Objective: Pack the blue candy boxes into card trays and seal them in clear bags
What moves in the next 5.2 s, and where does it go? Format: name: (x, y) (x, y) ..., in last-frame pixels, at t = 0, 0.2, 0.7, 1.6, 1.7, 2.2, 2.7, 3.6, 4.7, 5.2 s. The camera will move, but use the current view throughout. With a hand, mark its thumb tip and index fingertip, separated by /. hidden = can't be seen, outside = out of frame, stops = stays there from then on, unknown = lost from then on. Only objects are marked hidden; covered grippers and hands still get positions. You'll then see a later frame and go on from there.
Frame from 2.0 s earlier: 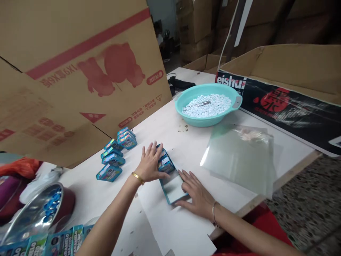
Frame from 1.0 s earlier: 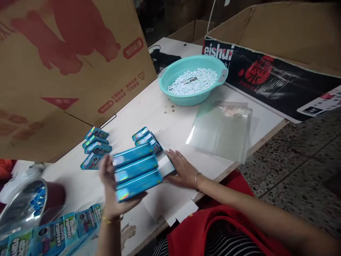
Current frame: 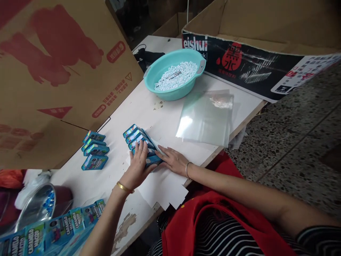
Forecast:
blue card tray of candy boxes: (143, 146) (140, 145) (142, 153) (142, 153) (142, 153) (142, 153) (142, 153) (142, 153) (142, 153) hidden
bunch of three blue candy boxes: (149, 154) (145, 153) (144, 159) (144, 159) (144, 159) (144, 159) (144, 159) (144, 159) (144, 159) hidden
clear plastic bag: (205, 118) (205, 118) (201, 119) (204, 123) (200, 127) (205, 134) (199, 138) (190, 147) (171, 136) (168, 138)
left hand: (154, 163)/(146, 142) (154, 161)/(156, 142) (162, 167)/(159, 150) (188, 137)/(189, 140) (187, 141)/(186, 141) (190, 154)/(192, 161) (190, 143)/(189, 146) (188, 164)/(193, 159) (109, 160)/(119, 154) unknown
right hand: (159, 164)/(154, 151) (161, 163)/(155, 152) (180, 144)/(177, 129) (186, 133)/(183, 137) (186, 138)/(179, 135) (194, 158)/(194, 155) (188, 149)/(185, 139) (186, 153)/(181, 147) (169, 149)/(162, 143) (165, 161)/(158, 155)

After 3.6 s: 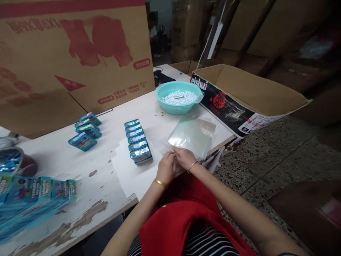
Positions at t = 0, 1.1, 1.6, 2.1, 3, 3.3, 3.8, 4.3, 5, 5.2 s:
blue card tray of candy boxes: (138, 143) (138, 143) hidden hidden (140, 195) (143, 186) (138, 184) stops
bunch of three blue candy boxes: (139, 147) (139, 147) hidden hidden (136, 213) (139, 203) (135, 198) stops
clear plastic bag: (178, 151) (166, 135) (162, 137) (156, 137) (151, 149) (153, 143) (149, 142) (145, 139) (141, 140) (141, 141)
left hand: (175, 159)/(180, 157) (114, 132)/(122, 133) unknown
right hand: (175, 152)/(171, 148) (164, 142)/(159, 138) (155, 155)/(150, 150) (156, 151)/(148, 148) (153, 157)/(151, 160) (156, 153)/(151, 154) (157, 158)/(154, 151) (154, 153)/(156, 155) (154, 164)/(159, 162) (155, 165)/(158, 167)

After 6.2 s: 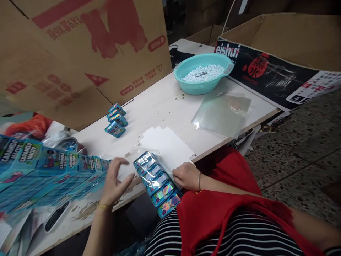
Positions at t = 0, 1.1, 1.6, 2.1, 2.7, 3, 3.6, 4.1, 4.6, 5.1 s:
blue card tray of candy boxes: (157, 183) (158, 184) (158, 154) (154, 136) (155, 127) (157, 127) (156, 130) (159, 123) (169, 102) (172, 105)
bunch of three blue candy boxes: (163, 194) (164, 196) (161, 162) (157, 143) (160, 132) (163, 133) (161, 133) (168, 120) (178, 98) (181, 101)
clear plastic bag: (153, 176) (156, 175) (157, 149) (154, 135) (155, 127) (157, 127) (156, 130) (159, 123) (169, 102) (172, 105)
left hand: (137, 172)/(131, 167) (167, 218)/(155, 195) (162, 175)/(150, 161) (159, 157)/(155, 155) (161, 145)/(162, 149) (163, 144)/(158, 148) (140, 112)/(136, 116) (137, 109)/(135, 113) (154, 104)/(151, 102) (177, 186)/(179, 174)
right hand: (174, 176)/(176, 176) (176, 182)/(179, 183) (179, 162)/(179, 158) (170, 151)/(165, 144) (171, 137)/(175, 139) (175, 140)/(180, 131) (168, 132)/(169, 139) (177, 109)/(182, 116) (187, 105)/(190, 97) (191, 173)/(181, 159)

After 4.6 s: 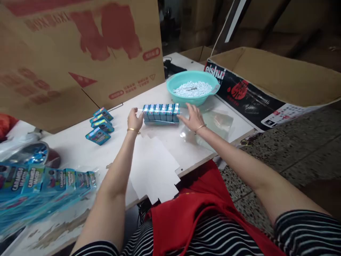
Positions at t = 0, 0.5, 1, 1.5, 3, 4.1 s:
white and blue foldable card tray: (152, 165) (158, 170) (157, 176) (150, 174) (149, 173) (144, 168)
left hand: (144, 115)/(142, 112) (163, 206)/(165, 193) (152, 185)/(154, 188) (150, 174)/(148, 174) (136, 190)/(140, 191) (145, 183)/(145, 188)
right hand: (178, 120)/(181, 112) (178, 191)/(169, 175) (177, 195)/(167, 167) (168, 188)/(159, 169) (175, 191)/(168, 176) (170, 166)/(168, 168)

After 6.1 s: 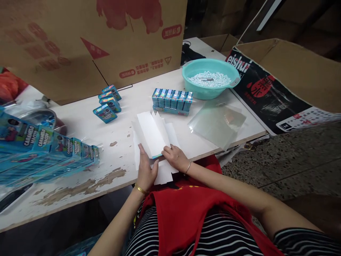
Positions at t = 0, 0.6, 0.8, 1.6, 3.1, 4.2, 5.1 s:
white and blue foldable card tray: (153, 137) (154, 133) (155, 133) (155, 133) (155, 147) (159, 148) (160, 142)
left hand: (157, 159)/(141, 144) (162, 158)/(160, 159) (159, 157)/(159, 158) (162, 159)/(162, 157) (144, 135)/(148, 134) (149, 137)/(150, 138) (157, 144)/(154, 145)
right hand: (165, 153)/(164, 155) (166, 153)/(160, 145) (164, 157)/(171, 142) (167, 153)/(166, 133) (176, 138)/(163, 134) (168, 137)/(166, 137) (167, 153)/(165, 142)

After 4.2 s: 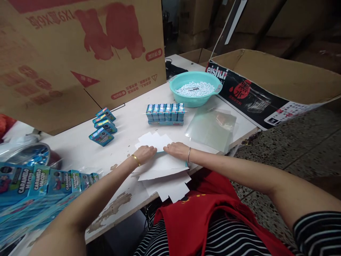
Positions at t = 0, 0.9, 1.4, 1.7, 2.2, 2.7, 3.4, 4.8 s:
white and blue foldable card tray: (163, 164) (163, 157) (163, 157) (163, 158) (166, 155) (169, 157) (169, 157) (167, 152)
left hand: (151, 153)/(152, 154) (160, 160)/(158, 161) (158, 169)/(158, 168) (159, 168)/(158, 168) (176, 166)/(174, 163) (158, 178)/(162, 175) (181, 176)/(181, 177) (176, 173)/(178, 173)
right hand: (170, 150)/(168, 151) (172, 168)/(168, 156) (175, 163)/(174, 162) (173, 164)/(170, 157) (179, 149)/(176, 149) (176, 181)/(178, 173) (197, 187)/(185, 170) (180, 173)/(178, 171)

